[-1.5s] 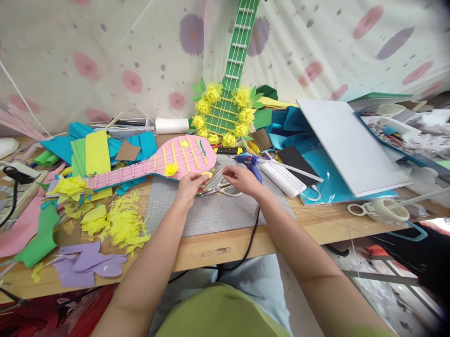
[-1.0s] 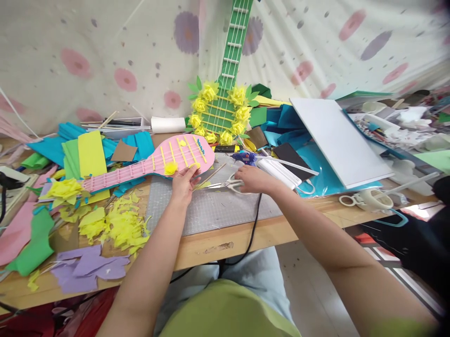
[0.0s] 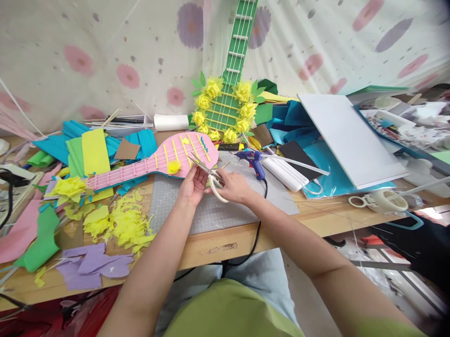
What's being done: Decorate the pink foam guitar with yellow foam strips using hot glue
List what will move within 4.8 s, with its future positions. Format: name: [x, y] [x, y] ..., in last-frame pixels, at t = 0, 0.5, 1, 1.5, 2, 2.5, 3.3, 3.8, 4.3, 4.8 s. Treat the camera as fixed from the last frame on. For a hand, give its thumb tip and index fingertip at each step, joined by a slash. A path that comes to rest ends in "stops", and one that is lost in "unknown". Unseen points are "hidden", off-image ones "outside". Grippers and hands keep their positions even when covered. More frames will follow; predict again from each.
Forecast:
white-handled scissors: [212, 175] [212, 176] [229, 178] [231, 178] [232, 178] [236, 178] [235, 182] [229, 184] stops
small yellow foam strip: [196, 163] [197, 162] [207, 167] [210, 169] [210, 169] [211, 171] [204, 169] [208, 171] [198, 167] [201, 164]
left hand: [195, 164]/[197, 164] [195, 163]/[197, 164] [210, 167]/[207, 167] [213, 170]/[209, 171] [215, 172]/[211, 171] [217, 174]/[213, 172] [208, 169]/[204, 171] [213, 170]/[209, 172] [202, 166]/[198, 168] [201, 166]/[196, 163]
right hand: [206, 189]/[215, 178] [208, 185]/[217, 179] [226, 189]/[233, 182] [227, 189]/[234, 182] [230, 189]/[238, 183] [235, 189]/[243, 183] [237, 187]/[242, 182] [221, 175]/[220, 168] [201, 166]/[205, 159] [205, 163]/[211, 158]

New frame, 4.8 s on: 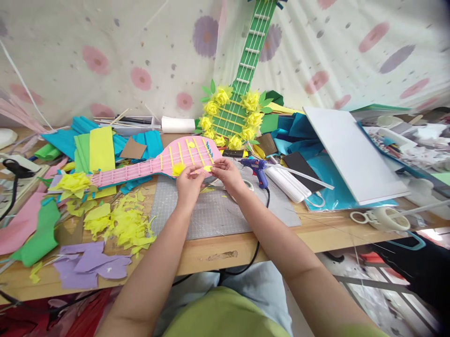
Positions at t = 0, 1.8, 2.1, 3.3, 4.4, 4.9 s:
pink foam guitar: [150, 166] [181, 208] [190, 206] stops
small yellow foam strip: [207, 168] [216, 162] [208, 160] [165, 156] stops
left hand: [206, 170]/[202, 167] [201, 193]/[180, 166] [206, 175]/[186, 171] [166, 158]/[162, 155] [167, 153]/[161, 153] [162, 152]/[159, 151]
right hand: [210, 168]/[216, 163] [219, 161]/[225, 157] [210, 158]/[217, 154] [257, 189]/[264, 192] [250, 174]/[252, 174] [250, 174]/[252, 174]

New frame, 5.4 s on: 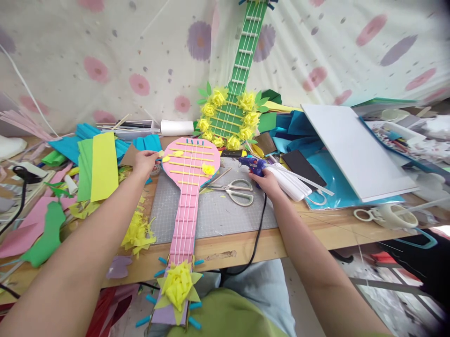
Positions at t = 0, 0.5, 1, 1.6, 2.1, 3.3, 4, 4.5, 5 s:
blue hot glue gun: [255, 165] [253, 158] [250, 158] [248, 155] [226, 160] [224, 161] [255, 164] [253, 168] [253, 169]
small yellow foam strip: [163, 158] [162, 160] [165, 160] [170, 155] [192, 166] [196, 166] [192, 169] [196, 173] [199, 174]
right hand: [249, 174]/[250, 172] [247, 168]/[249, 165] [244, 168]/[245, 165] [240, 163]/[242, 163] [219, 168]/[224, 170] [217, 170]/[220, 167] [246, 167]/[251, 171] [252, 177]/[263, 177] [210, 180]/[206, 178]

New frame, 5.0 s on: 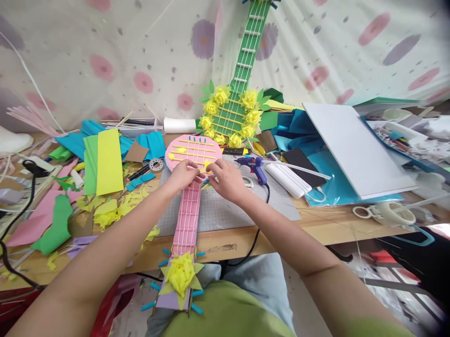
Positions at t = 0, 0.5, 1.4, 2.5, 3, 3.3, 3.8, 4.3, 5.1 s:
left hand: [199, 173]/[197, 168] [197, 171]/[193, 166] [202, 171]/[202, 169] [205, 170]/[207, 170] [206, 158]/[205, 166] [197, 162]/[198, 163] [199, 168]/[200, 165] [202, 166]/[204, 166] [200, 160]/[201, 158]
right hand: [212, 175]/[208, 173] [211, 170]/[204, 161] [211, 166]/[208, 159] [212, 165]/[208, 158] [217, 165]/[213, 158] [231, 176]/[226, 174] [225, 177]/[222, 175] stops

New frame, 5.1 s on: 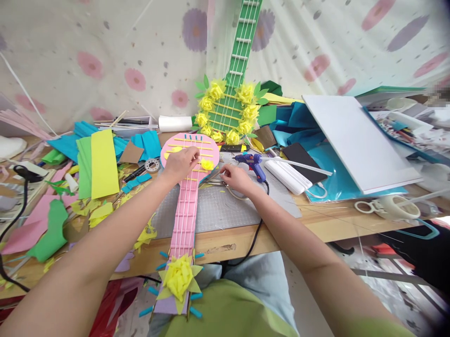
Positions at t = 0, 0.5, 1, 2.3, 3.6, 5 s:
thin wooden stick: [216, 174] [216, 174] [216, 174] [224, 174] [224, 188] [206, 189]
left hand: [196, 159]/[197, 158] [197, 165]/[190, 160] [200, 167]/[193, 158] [180, 156]/[179, 150] [200, 166]/[200, 167] [200, 165]/[202, 165]
right hand: [223, 176]/[220, 175] [223, 176]/[221, 175] [225, 172]/[219, 169] [240, 167]/[236, 169] [220, 188]/[219, 190] [203, 188]/[205, 191]

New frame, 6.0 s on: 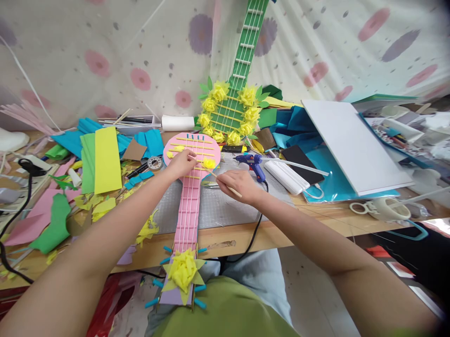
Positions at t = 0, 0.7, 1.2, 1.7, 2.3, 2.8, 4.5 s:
thin wooden stick: [223, 183] [252, 169] [248, 168] [249, 168] [249, 169] [234, 171] [219, 171]
left hand: [195, 162]/[195, 158] [202, 153]/[200, 157] [206, 152]/[202, 159] [206, 150]/[205, 158] [206, 153]/[204, 158] [168, 146]/[165, 145] unknown
right hand: [220, 181]/[221, 187] [255, 162]/[248, 170] [250, 162]/[244, 169] [252, 162]/[245, 169] [253, 163]/[246, 169] [233, 174]/[229, 170] [259, 169]/[263, 171]

